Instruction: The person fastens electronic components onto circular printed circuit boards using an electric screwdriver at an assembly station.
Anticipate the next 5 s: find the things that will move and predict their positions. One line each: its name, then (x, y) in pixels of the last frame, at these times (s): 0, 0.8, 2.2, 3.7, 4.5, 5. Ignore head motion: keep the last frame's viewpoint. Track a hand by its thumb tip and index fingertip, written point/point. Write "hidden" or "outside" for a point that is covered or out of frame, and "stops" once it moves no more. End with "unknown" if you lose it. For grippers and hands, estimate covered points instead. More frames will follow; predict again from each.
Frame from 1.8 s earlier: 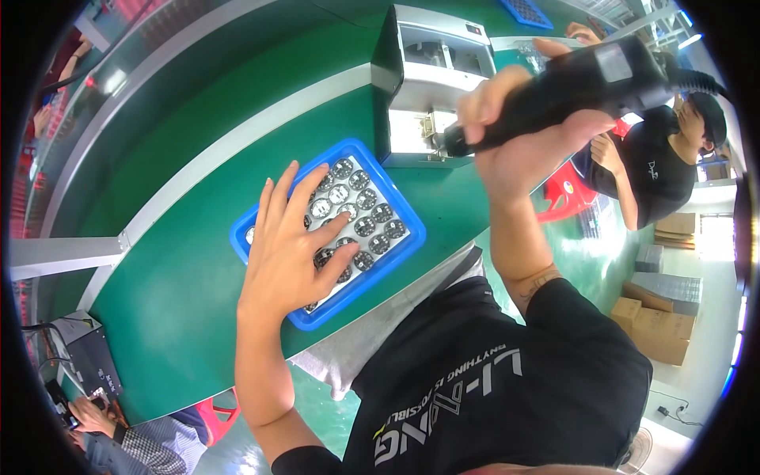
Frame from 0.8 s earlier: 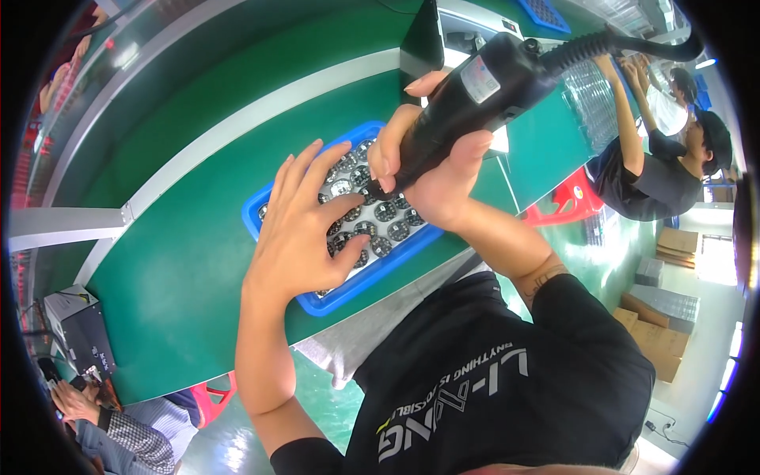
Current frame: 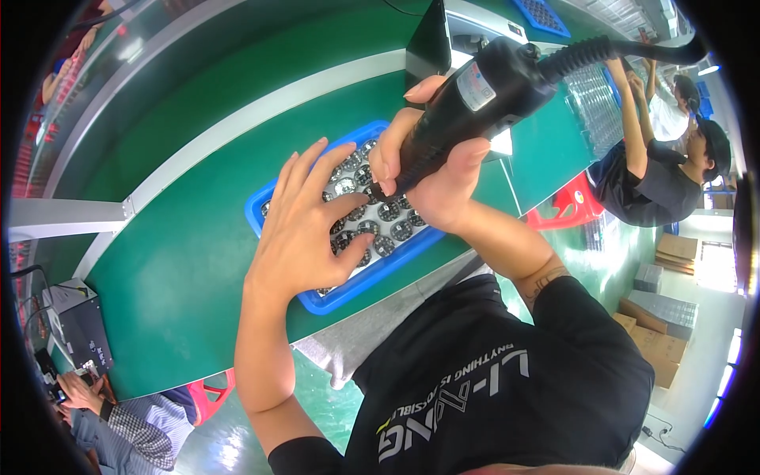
black electric screwdriver: (465, 113) (585, 99) (428, 113) (461, 123) (400, 113) (406, 98)
right hand: (497, 154)/(408, 88) (641, 126)/(574, 58) (418, 170)/(369, 114) (507, 174)/(402, 87) (406, 168)/(349, 111) (433, 138)/(361, 78)

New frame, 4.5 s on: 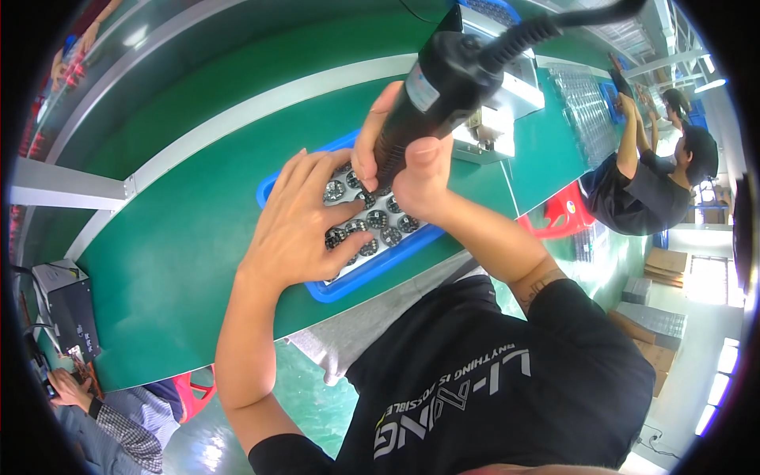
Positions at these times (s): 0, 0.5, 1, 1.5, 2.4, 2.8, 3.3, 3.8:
black electric screwdriver: (427, 104) (432, 93) (590, 99) (538, 109) (406, 113) (488, 87) (588, 96) (528, 122)
left hand: (365, 237)/(359, 208) (366, 238)/(359, 208) (356, 239)/(356, 204) (337, 237)/(350, 204) (341, 237)/(350, 208) (346, 236)/(354, 205) (341, 218)/(343, 188) (325, 231)/(337, 210)
right hand: (437, 149)/(374, 102) (460, 127)/(388, 73) (635, 125)/(576, 61) (594, 134)/(496, 67) (404, 163)/(351, 114) (539, 102)/(449, 48) (621, 114)/(563, 61) (587, 149)/(490, 73)

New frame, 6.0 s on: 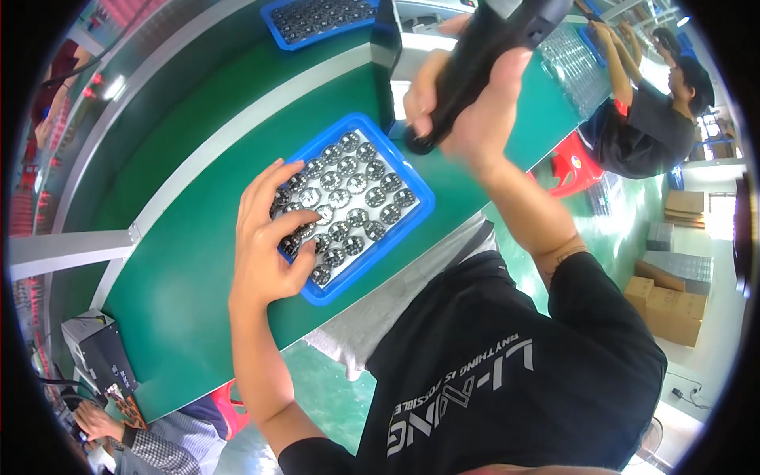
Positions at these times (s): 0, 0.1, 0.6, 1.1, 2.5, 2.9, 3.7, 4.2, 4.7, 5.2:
black electric screwdriver: (481, 57) (421, 81) (329, 126) (306, 129) (369, 110) (317, 147) (303, 109) (521, 44) (470, 63) (305, 137)
left hand: (302, 250)/(310, 223) (302, 250)/(311, 223) (302, 251)/(309, 220) (307, 252)/(309, 225) (283, 225)/(270, 170) (293, 226)/(270, 166) (293, 226)/(279, 176) (291, 229)/(302, 219) (288, 227)/(287, 184) (294, 223)/(276, 174)
right hand: (530, 51)/(431, 29) (480, 102)/(362, 59) (343, 176)/(287, 130) (303, 177)/(270, 148) (413, 138)/(311, 91) (321, 205)/(274, 133) (305, 122)/(265, 92) (601, 100)/(546, 26) (536, 51)/(421, 33) (309, 183)/(262, 142)

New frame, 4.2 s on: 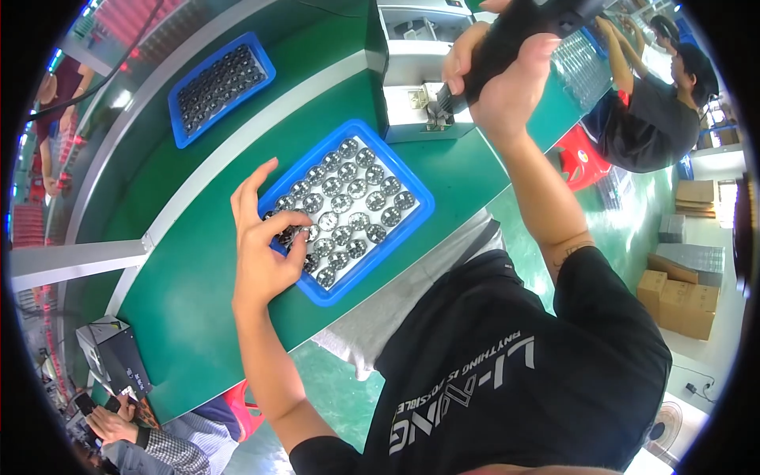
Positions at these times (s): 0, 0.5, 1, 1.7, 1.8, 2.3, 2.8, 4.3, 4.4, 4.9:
black electric screwdriver: (508, 42) (456, 65) (300, 147) (251, 170) (258, 153) (520, 40) (483, 59) (250, 163) (258, 152) (516, 43)
left hand: (297, 233)/(307, 223) (294, 231)/(291, 190) (300, 227)/(281, 180) (294, 234)/(285, 184) (297, 234)/(282, 185) (299, 231)/(281, 167) (300, 230)/(273, 172) (291, 243)/(277, 184) (288, 246)/(278, 188) (288, 247)/(282, 180)
right hand: (594, 93)/(531, 21) (518, 48)/(408, 39) (302, 191)/(263, 152) (251, 227)/(235, 185) (254, 201)/(235, 163) (598, 105)/(533, 19) (540, 29)/(462, 24) (241, 227)/(226, 180) (262, 191)/(235, 140) (588, 57)/(537, 11)

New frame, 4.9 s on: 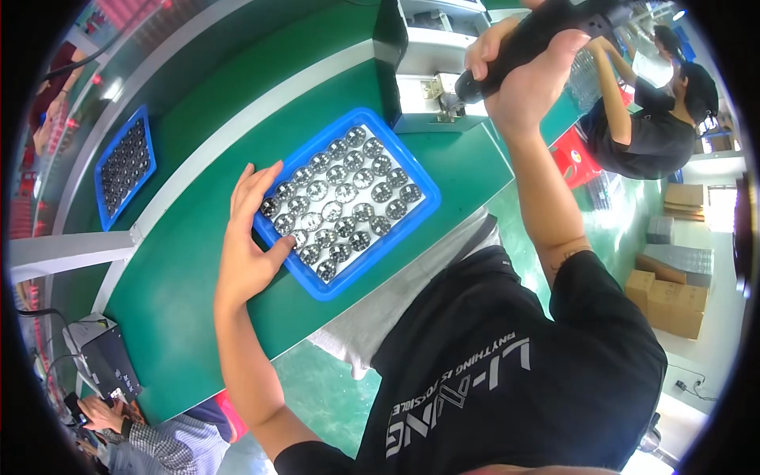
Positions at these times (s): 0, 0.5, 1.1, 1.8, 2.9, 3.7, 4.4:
black electric screwdriver: (534, 42) (460, 63) (268, 164) (241, 177) (522, 49) (472, 65) (425, 70)
blue tray of round circuit boards with white liner: (344, 201) (344, 201) (344, 201) (344, 201) (353, 198) (341, 224) (341, 224)
left hand: (285, 240)/(283, 168) (286, 235)/(277, 171) (293, 234)/(274, 173) (292, 237)/(277, 177) (325, 158)/(312, 132) (333, 188)/(341, 156) (352, 197)/(358, 180)
right hand: (602, 62)/(560, 13) (544, 50)/(411, 34) (277, 205)/(237, 152) (246, 229)/(223, 194) (622, 87)/outside (525, 64)/(430, 30) (445, 96)/(374, 61)

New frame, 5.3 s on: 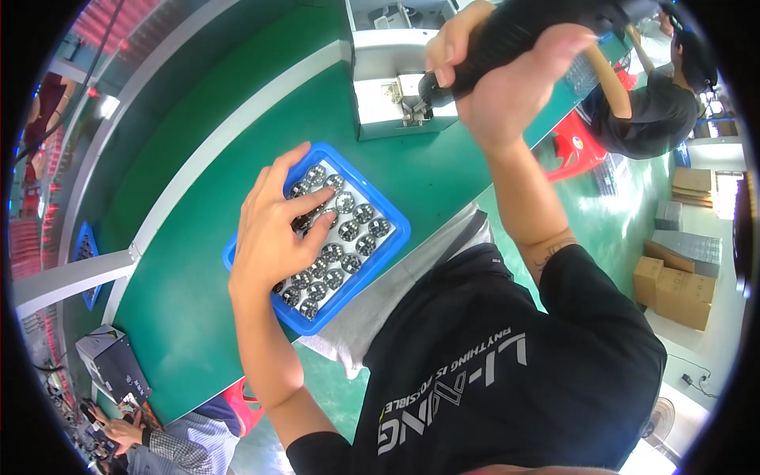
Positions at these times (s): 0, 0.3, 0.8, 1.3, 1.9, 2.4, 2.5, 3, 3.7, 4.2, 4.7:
black electric screwdriver: (522, 33) (471, 32) (361, 70) (341, 86) (332, 89) (298, 98) (300, 89) (507, 26) (370, 82) (322, 115) (281, 114)
left hand: (326, 216)/(329, 191) (314, 220)/(324, 187) (303, 226)/(322, 192) (301, 217)/(318, 193) (300, 216)/(319, 192) (312, 216)/(319, 204) (313, 212)/(321, 200) (297, 226)/(315, 192) (293, 238)/(308, 206) (300, 239)/(310, 209) (301, 240)/(311, 213)
right hand: (607, 31)/outside (580, 73)/outside (401, 82)/(311, 60) (359, 105)/(300, 85) (340, 125)/(292, 93) (274, 160)/(261, 113) (284, 138)/(265, 108) (598, 36)/outside (420, 110)/(316, 55) (328, 160)/(285, 100) (272, 168)/(256, 123)

